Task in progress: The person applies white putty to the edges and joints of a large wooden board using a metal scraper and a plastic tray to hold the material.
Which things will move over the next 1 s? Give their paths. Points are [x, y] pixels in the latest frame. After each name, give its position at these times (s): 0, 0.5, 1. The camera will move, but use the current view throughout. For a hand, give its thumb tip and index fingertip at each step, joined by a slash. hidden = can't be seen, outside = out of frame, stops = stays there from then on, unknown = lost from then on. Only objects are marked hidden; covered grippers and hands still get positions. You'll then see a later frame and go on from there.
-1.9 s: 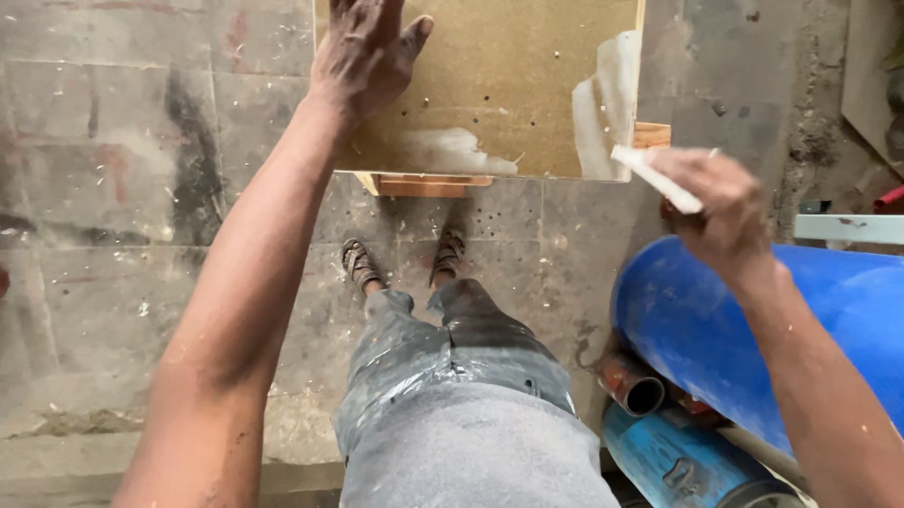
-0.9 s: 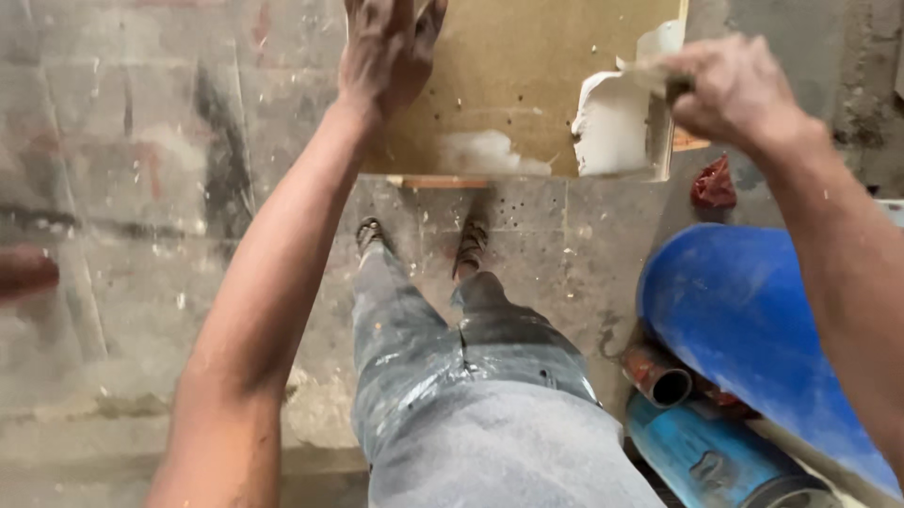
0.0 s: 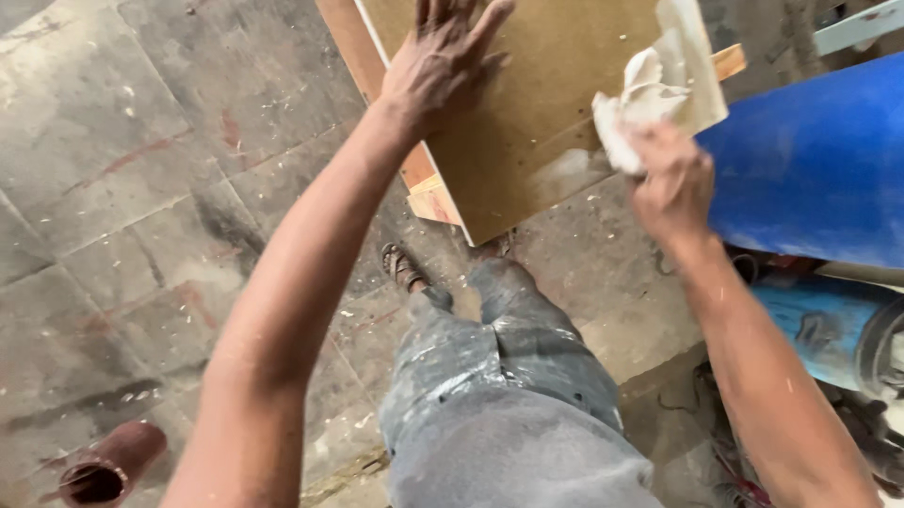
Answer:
metal putty scraper: [624, 135] [696, 55] [502, 204]
left hand: [507, 57]/[507, 1] [506, 40]/outside [492, 21]/outside
right hand: [627, 159]/[625, 132] [705, 70]/[708, 70] [542, 205]/[517, 183]

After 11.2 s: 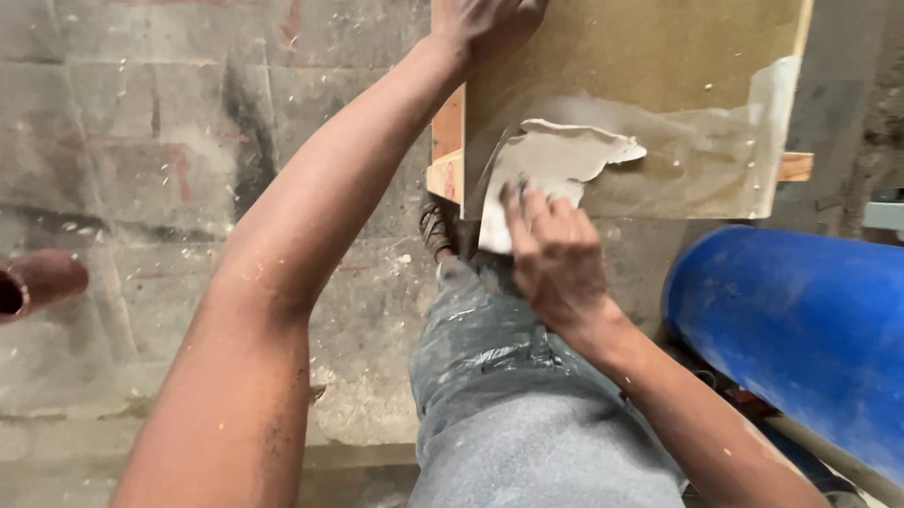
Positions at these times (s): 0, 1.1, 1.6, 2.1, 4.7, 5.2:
metal putty scraper: [523, 214] [589, 210] [567, 210] [648, 265] [646, 179] outside
right hand: [537, 225]/[520, 185] [583, 220]/[590, 183] [558, 242]/[564, 186] [634, 286]/[632, 251] [674, 205]/[660, 193] outside

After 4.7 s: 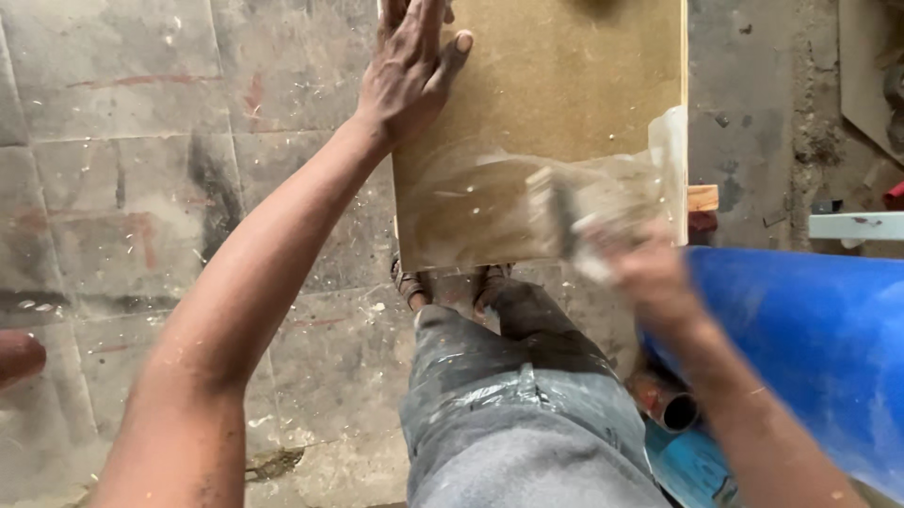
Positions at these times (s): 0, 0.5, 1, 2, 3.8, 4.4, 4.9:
metal putty scraper: [568, 220] [707, 2] [746, 97] [702, 4] outside outside outside
left hand: [462, 38]/outside [485, 14]/outside unknown
right hand: [594, 242]/[583, 231] [710, 6]/outside [760, 90]/[731, 85] [722, 6]/[697, 4] outside outside outside

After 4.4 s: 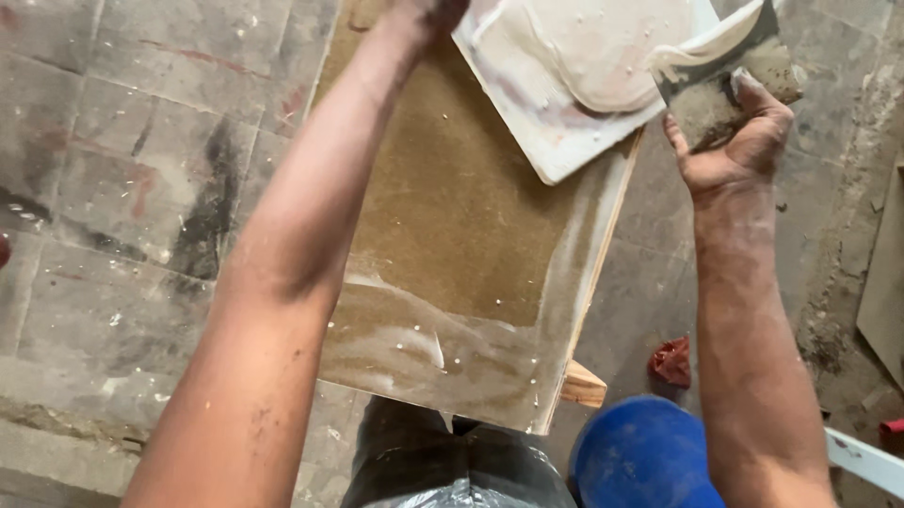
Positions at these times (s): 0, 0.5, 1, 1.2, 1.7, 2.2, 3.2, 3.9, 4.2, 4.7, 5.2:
metal putty scraper: [725, 78] outside [554, 225] [551, 241] [449, 25] [503, 57] [599, 116] [646, 104] [610, 158] [599, 89] [531, 195]
white plastic putty tray: [586, 49] [529, 93] [522, 109] [521, 105] [526, 100] stops
left hand: [435, 24]/outside [452, 177]/[398, 119] [413, 163]/[373, 125] [418, 168]/[378, 131] [414, 167]/[383, 125] [407, 178]/[398, 121] [411, 180]/[405, 118] [439, 191]/[401, 129] [422, 173]/[394, 118] [429, 180]/[398, 119] [468, 228]/[422, 129]
right hand: [743, 79]/[729, 56] [741, 7]/outside [578, 250]/[553, 222] [579, 252]/[558, 235] [486, 3]/[442, 3] unknown

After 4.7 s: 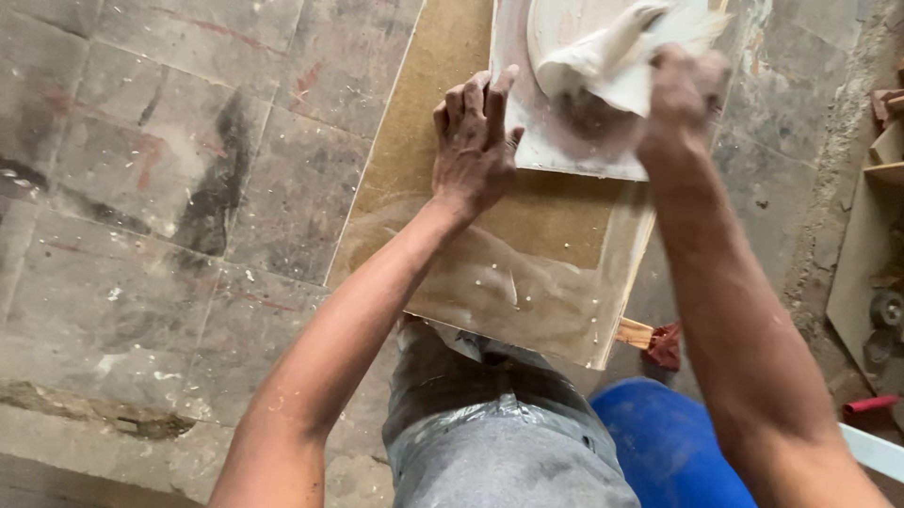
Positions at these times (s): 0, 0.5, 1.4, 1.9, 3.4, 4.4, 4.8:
metal putty scraper: [675, 54] [605, 148] [827, 89] outside outside outside outside
left hand: [518, 129]/[508, 65] [545, 177]/[525, 76] [668, 187]/[706, 174] [711, 122]/[735, 109] [594, 101]/[585, 86] [598, 100]/[574, 89] [618, 91]/[567, 90]
right hand: [658, 54]/[660, 52] [646, 135]/[629, 142] [827, 107]/[838, 64] outside outside outside outside

